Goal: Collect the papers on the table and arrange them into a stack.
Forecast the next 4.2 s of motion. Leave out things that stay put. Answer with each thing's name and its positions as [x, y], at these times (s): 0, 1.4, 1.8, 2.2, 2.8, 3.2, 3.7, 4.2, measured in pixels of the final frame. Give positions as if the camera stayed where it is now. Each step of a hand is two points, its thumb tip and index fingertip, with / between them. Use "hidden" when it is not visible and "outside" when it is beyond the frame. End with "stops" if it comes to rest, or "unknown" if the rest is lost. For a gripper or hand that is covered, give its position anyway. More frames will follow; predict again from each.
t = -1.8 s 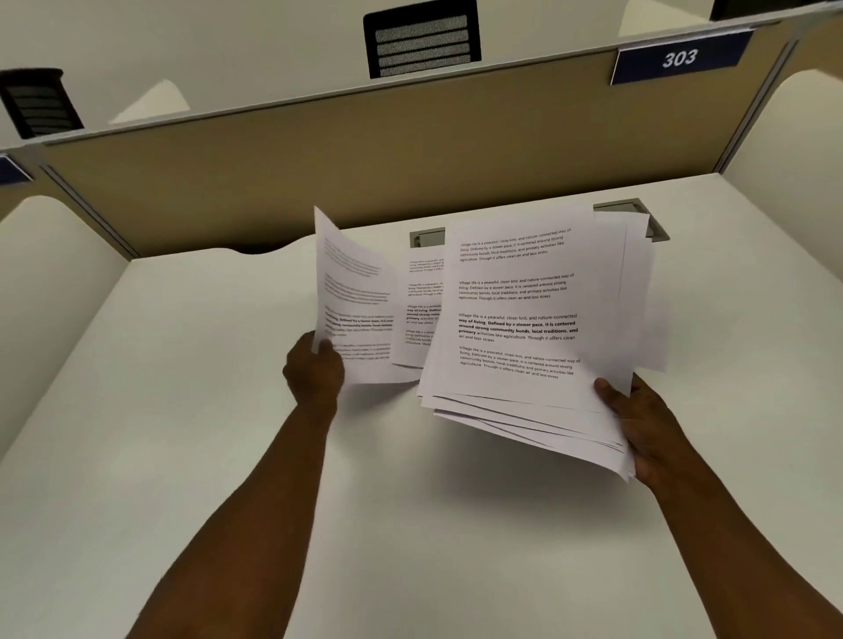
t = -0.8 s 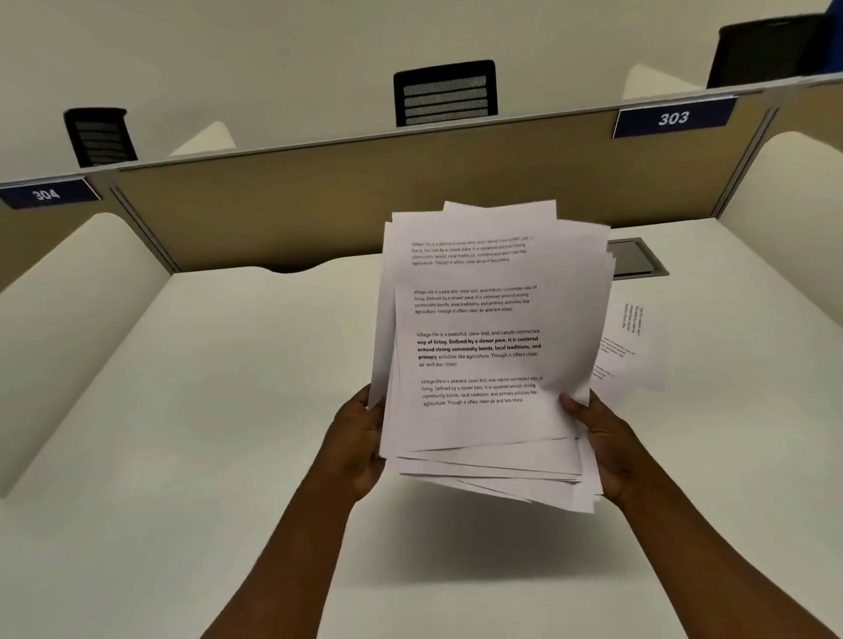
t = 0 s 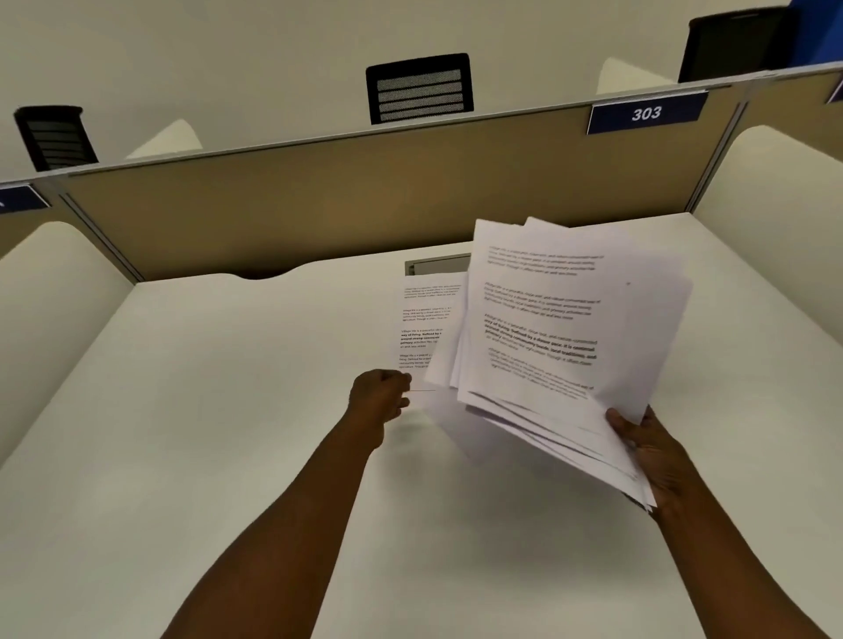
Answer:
stack of printed papers: [553, 349] [579, 323] [529, 352] [480, 397] [454, 445] [375, 392] [354, 384] [366, 378]
printed paper sheet: [427, 329] [464, 284] [430, 277] hidden hidden hidden hidden hidden
printed paper sheet: [472, 432] [472, 432] [472, 432] [472, 432] [472, 432] [542, 379] [550, 398] [558, 398]
left hand: [409, 375]/[408, 378] [411, 315]/[412, 306] [423, 353]/[429, 344] [406, 396]/[425, 392] [397, 488]/[403, 449] [345, 448]/[338, 408] [324, 433]/[319, 394] [337, 432]/[332, 395]
right hand: [602, 413]/[598, 384] [619, 392]/[622, 367] [595, 407]/[592, 379] [554, 432]/[547, 390] [517, 447]/[514, 413] [539, 422]/[572, 403] [628, 449]/[608, 420] [599, 446]/[634, 434]

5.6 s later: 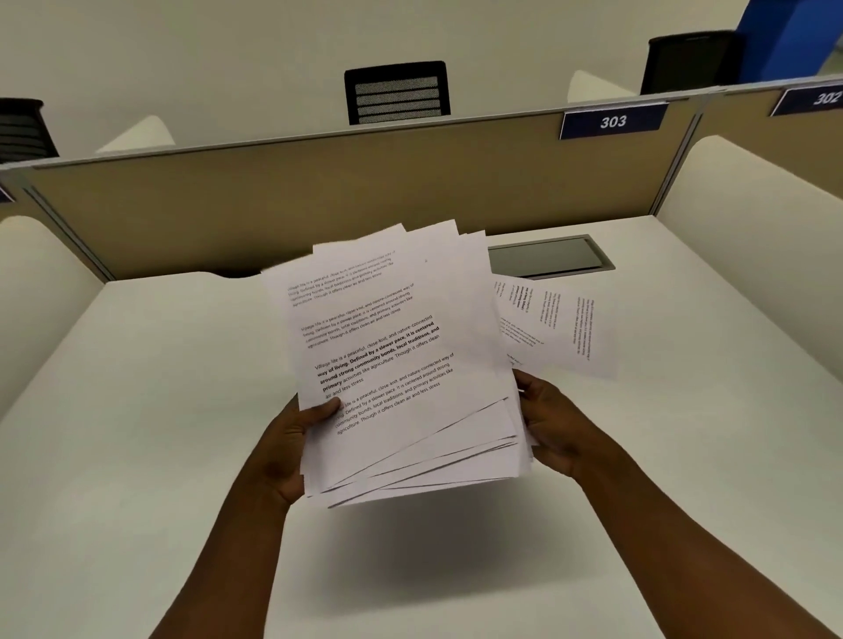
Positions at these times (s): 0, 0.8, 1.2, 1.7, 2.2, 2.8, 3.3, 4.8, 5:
stack of printed papers: [402, 362] [385, 408] [315, 373] [305, 367] [314, 367] [358, 359] [385, 389] [350, 395] [352, 396]
printed paper sheet: [522, 343] [522, 343] [478, 353] [482, 387] [484, 387] [479, 340] hidden hidden hidden
printed paper sheet: [556, 319] [556, 319] [556, 319] [556, 319] [556, 319] [556, 319] [556, 319] [540, 384] [550, 382]
left hand: [342, 406]/[347, 380] [348, 461]/[345, 438] [290, 437]/[292, 406] [295, 428]/[289, 405] [296, 432]/[297, 400] [320, 418]/[317, 393] [334, 430]/[337, 403] [323, 450]/[329, 425] [329, 449]/[334, 425]
right hand: [495, 396]/[482, 376] [510, 415]/[512, 418] [464, 420]/[472, 407] [546, 418]/[564, 392] [511, 429]/[550, 405] [509, 373]/[502, 373] [479, 413]/[469, 395] [570, 403]/[602, 404] [592, 397]/[620, 371]

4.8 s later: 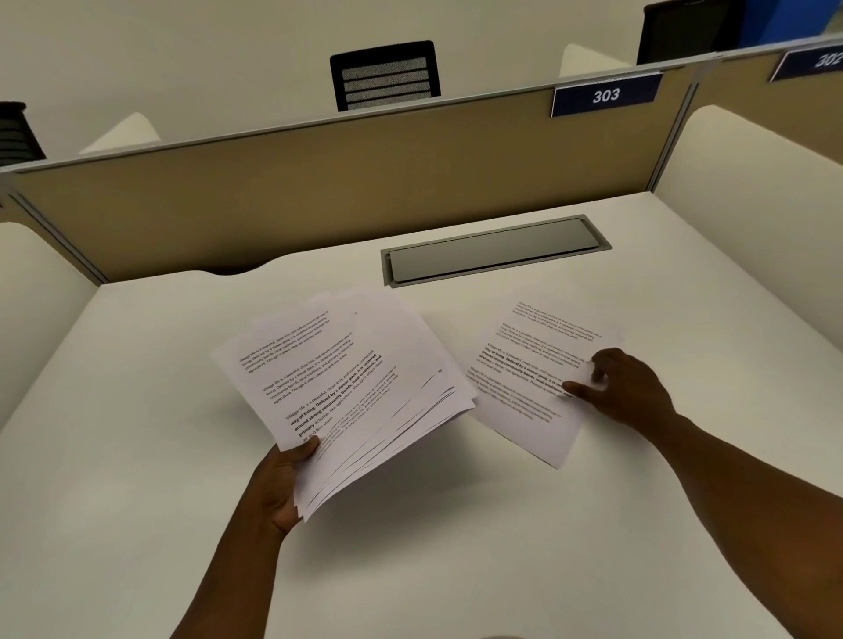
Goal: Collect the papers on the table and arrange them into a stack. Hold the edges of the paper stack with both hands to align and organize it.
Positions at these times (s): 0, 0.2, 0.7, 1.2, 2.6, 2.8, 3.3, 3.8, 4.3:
stack of printed papers: [345, 389] [347, 390] [352, 385] [355, 371] [409, 406] [396, 348] [389, 362] [397, 366] [397, 364]
left hand: [320, 444]/[326, 419] [326, 443]/[330, 419] [325, 438]/[328, 415] [322, 425]/[322, 400] [361, 426]/[365, 411] [345, 389]/[345, 373] [321, 390]/[315, 362] [311, 384]/[314, 355] [324, 367]/[319, 338]
right hand: [567, 386]/[600, 386] [589, 379]/[618, 353] [564, 388]/[625, 385] [575, 368]/[576, 365] [473, 408]/[469, 382] [469, 384]/[462, 347] [465, 354]/[450, 326] [475, 338]/[458, 320] [472, 352]/[454, 328]

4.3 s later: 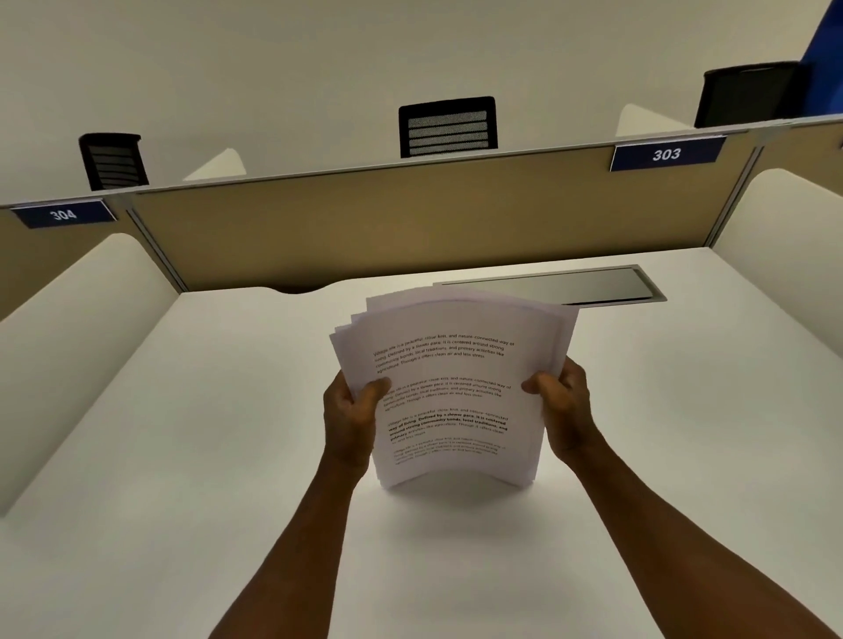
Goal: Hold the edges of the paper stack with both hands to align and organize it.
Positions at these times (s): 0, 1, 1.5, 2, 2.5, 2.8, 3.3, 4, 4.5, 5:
left hand: [388, 385]/[385, 358] [412, 366]/[397, 337] [402, 343]/[393, 301] [399, 343]/[391, 304] [408, 380]/[396, 351] [406, 375]/[399, 353] [406, 384]/[396, 362] [413, 404]/[406, 386] [406, 384]/[400, 366] [407, 381]/[396, 362]
right hand: [529, 386]/[512, 362] [518, 357]/[509, 339] [522, 332]/[539, 290] [537, 322]/[542, 287] [534, 384]/[522, 370] [526, 382]/[516, 364] [514, 385]/[512, 364] [506, 398]/[507, 380] [508, 374]/[508, 357] [501, 370]/[505, 352]

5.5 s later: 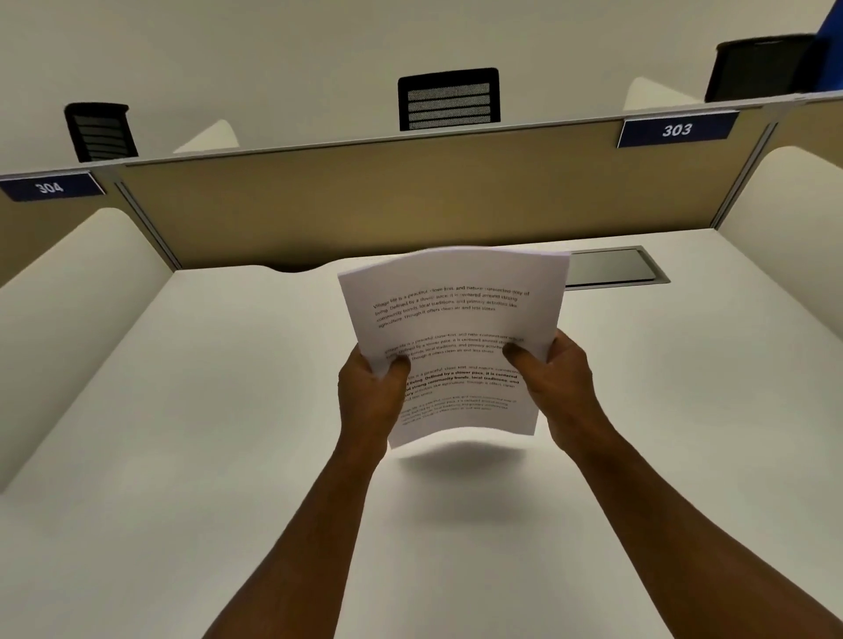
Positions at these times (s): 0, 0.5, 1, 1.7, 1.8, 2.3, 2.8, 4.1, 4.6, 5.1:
stack of printed papers: [457, 345] [457, 332] [457, 370] [456, 370] [458, 366] [482, 377] [476, 349] [459, 387] [460, 391] [456, 381]
left hand: [408, 355]/[402, 336] [405, 357]/[397, 337] [407, 387]/[400, 364] [414, 400]/[407, 381] [411, 395]/[408, 377] [420, 360]/[420, 352] [367, 364]/[321, 328] [378, 400]/[372, 382] [382, 395]/[366, 376] [374, 386]/[363, 369]
right hand: [503, 342]/[510, 326] [504, 348]/[511, 330] [501, 370]/[504, 351] [500, 390]/[504, 373] [503, 380]/[515, 360] [532, 300]/[524, 282] [566, 297]/[557, 276] [538, 385]/[536, 365] [537, 381]/[537, 363] [539, 372]/[539, 353]

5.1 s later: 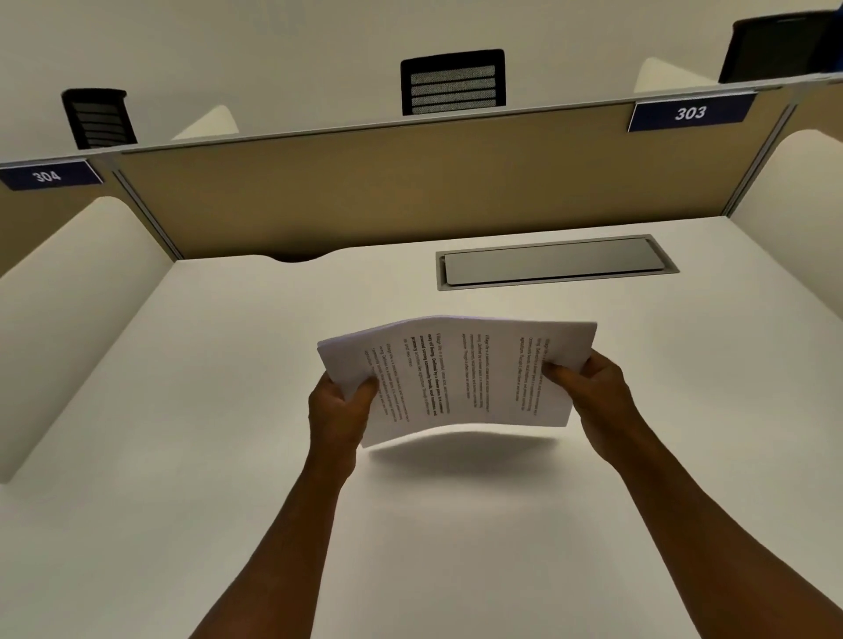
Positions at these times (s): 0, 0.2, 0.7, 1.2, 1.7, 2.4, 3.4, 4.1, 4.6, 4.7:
stack of printed papers: [460, 374] [461, 382] [460, 384] [461, 384] [476, 385] [485, 373] [457, 356] stops
left hand: [376, 380]/[364, 362] [380, 390]/[372, 373] [382, 392]/[373, 375] [388, 398]/[374, 380] [391, 383]/[392, 370] [421, 323]/[417, 311] [395, 358]/[394, 334] [415, 353]/[407, 329] [411, 354]/[403, 333] [414, 362]/[405, 344]
right hand: [545, 365]/[545, 346] [537, 382]/[535, 361] [538, 383]/[537, 362] [538, 389]/[538, 366] [584, 344]/[618, 312] [520, 327]/[504, 327] [508, 360]/[513, 338] [511, 352]/[511, 330] [507, 349]/[508, 329] [505, 357]/[506, 336]

